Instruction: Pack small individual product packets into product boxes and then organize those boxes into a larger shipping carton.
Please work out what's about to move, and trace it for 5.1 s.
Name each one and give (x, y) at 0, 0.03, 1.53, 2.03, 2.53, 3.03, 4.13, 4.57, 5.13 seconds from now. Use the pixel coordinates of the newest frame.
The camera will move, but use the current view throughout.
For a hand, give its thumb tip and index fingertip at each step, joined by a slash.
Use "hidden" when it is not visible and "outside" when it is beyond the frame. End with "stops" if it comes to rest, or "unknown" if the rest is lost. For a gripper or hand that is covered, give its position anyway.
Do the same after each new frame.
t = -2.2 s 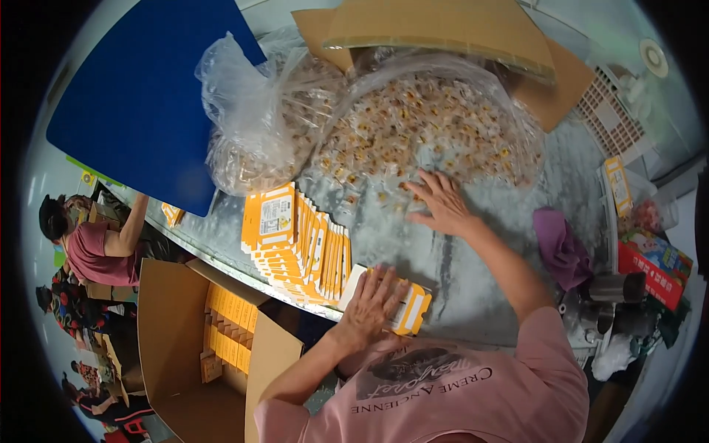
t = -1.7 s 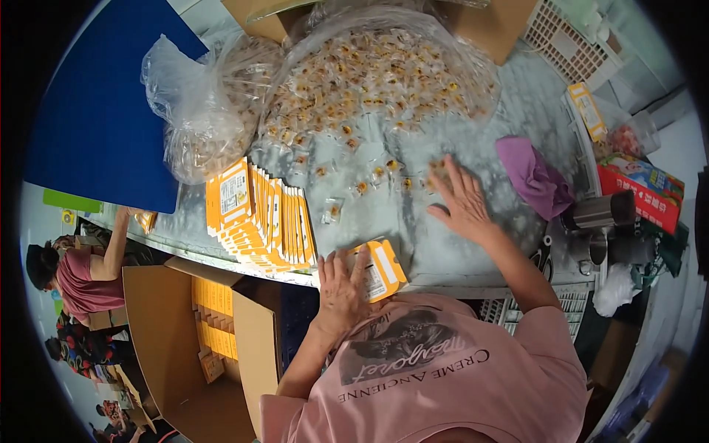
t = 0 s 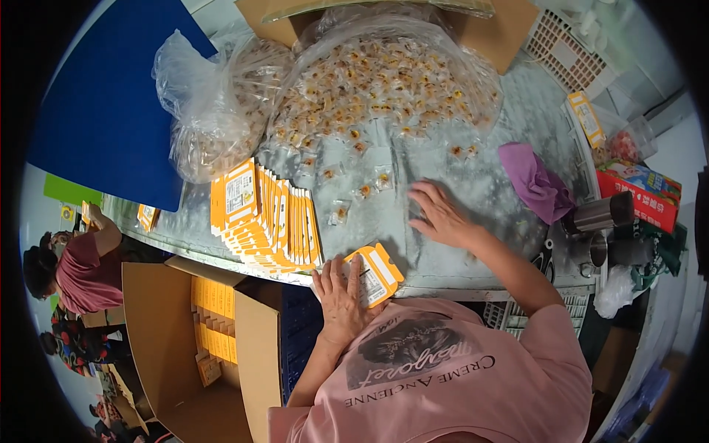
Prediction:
yellow product box: (368, 277) (367, 279) (394, 230) (385, 236) (381, 241) (373, 244) (370, 246) (371, 241) (390, 248)
bunch of small clear product packets: (424, 208) (424, 211) (426, 233) (421, 233) (409, 239) (394, 237) hidden hidden hidden
left hand: (385, 302)/(356, 258) (384, 302)/(355, 258) (385, 265)/(382, 202) (384, 271)/(369, 211) (382, 274)/(364, 215) (380, 275)/(353, 222) (381, 277)/(353, 223) (380, 271)/(348, 221) (384, 253)/(351, 225)
right hand: (409, 220)/(408, 189) (411, 226)/(411, 196) (419, 252)/(416, 212) (425, 257)/(423, 208) (412, 248)/(405, 225) (398, 244)/(394, 244) (406, 241)/(400, 217) (409, 230)/(403, 209) (418, 243)/(419, 204)

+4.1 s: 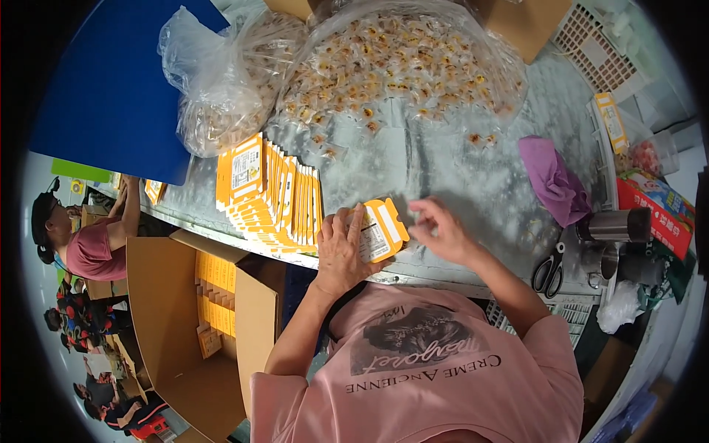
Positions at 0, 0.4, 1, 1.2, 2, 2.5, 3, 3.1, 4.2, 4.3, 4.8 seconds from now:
yellow product box: (376, 231) (377, 227) (398, 235) (396, 255) (393, 275) (394, 300) (347, 247) (332, 239) (214, 346) (217, 339) (215, 346)
left hand: (385, 263)/(360, 206) (385, 257)/(355, 204) (389, 240)/(358, 208) (378, 245)/(366, 224) (368, 248)/(379, 257) (381, 275)/(381, 273) (300, 271)/(284, 246) (275, 277)/(252, 252) (221, 353)/(213, 349) (222, 345)/(215, 342) (205, 315)/(193, 313)
right hand: (414, 229)/(410, 203) (417, 217)/(414, 195) (425, 233)/(430, 192) (433, 227)/(423, 201) (428, 233)/(425, 225) (415, 257)/(410, 251) (380, 231)/(378, 226) (363, 219)/(362, 220) (317, 209)/(320, 198) (332, 206)/(333, 195) (341, 208)/(330, 193)

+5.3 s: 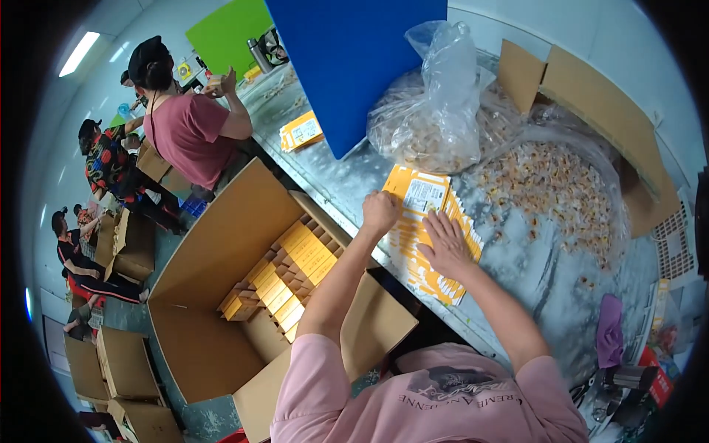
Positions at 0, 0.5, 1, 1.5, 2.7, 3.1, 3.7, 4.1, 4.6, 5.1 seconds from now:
yellow product box: (419, 194) (411, 202) (464, 260) (471, 251) (495, 348) (495, 341) (483, 315) (493, 330) (493, 338) (495, 350)
flat yellow box blank: hidden hidden (469, 234) (467, 220) (475, 267) stops
left hand: (397, 204)/(389, 202) (389, 196)/(387, 203) (435, 247)/(429, 238) (452, 247)/(436, 241) (491, 312)/(488, 315) (497, 315)/(491, 309) (471, 309)/(461, 305) (486, 320)/(481, 294) (484, 315)/(482, 324) (485, 331)/(477, 330)
right hand: (422, 247)/(429, 218) (428, 264)/(431, 237) (492, 257)/(487, 249) (500, 242)/(500, 231) (527, 315)/(514, 316) (509, 325)/(507, 316) (531, 299)/(526, 281) (521, 316)/(521, 295) (519, 327)/(526, 308) (501, 341)/(505, 329)

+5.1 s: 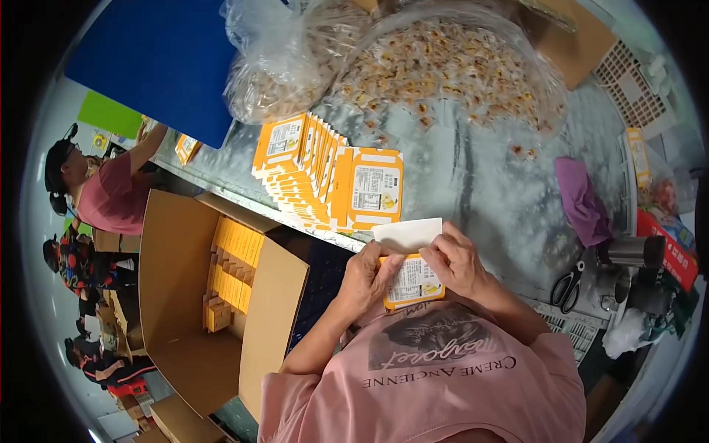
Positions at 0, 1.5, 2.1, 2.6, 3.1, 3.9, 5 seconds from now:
yellow product box: (412, 271) (430, 229) (406, 248) (408, 247) (409, 248) (409, 250) (429, 209)
flat yellow box blank: (369, 188) (369, 188) (369, 188) (369, 188) (369, 188) (369, 188) (382, 155)
bunch of small clear product packets: hidden (482, 148) (504, 211) (494, 239) (497, 248) (478, 244) (476, 250)
left hand: (395, 253)/(391, 254) (428, 262)/(439, 203) (417, 279)/(407, 225) (415, 277)/(406, 224) (413, 278)/(406, 225) (413, 278)/(405, 225) (430, 237)/(433, 184)
right hand: (427, 257)/(427, 242) (472, 166)/(485, 132) (530, 219)/(536, 197) (490, 255)/(495, 228) (524, 235)/(523, 220) (465, 256)/(469, 225) (471, 288)/(481, 232)

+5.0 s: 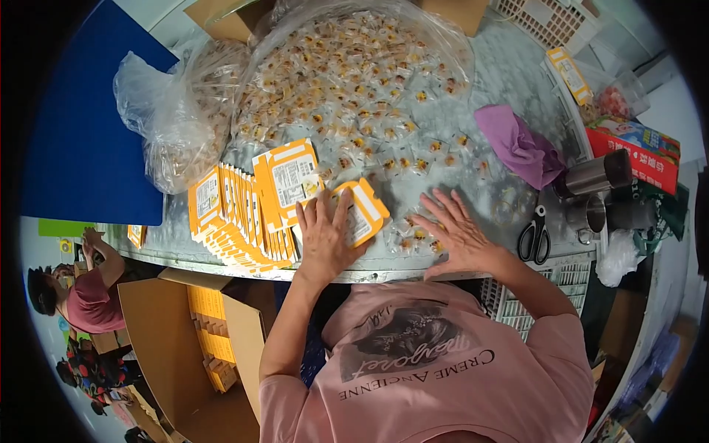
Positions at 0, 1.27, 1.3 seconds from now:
yellow product box: (353, 215) (368, 249) (370, 249)
bunch of small clear product packets: (417, 237) (404, 231) (406, 226)
left hand: (367, 241)/(347, 190) (374, 280)/(359, 224) (374, 280)/(358, 224)
right hand: (427, 276)/(417, 217) (415, 227)/(406, 208) (420, 219)/(412, 200)

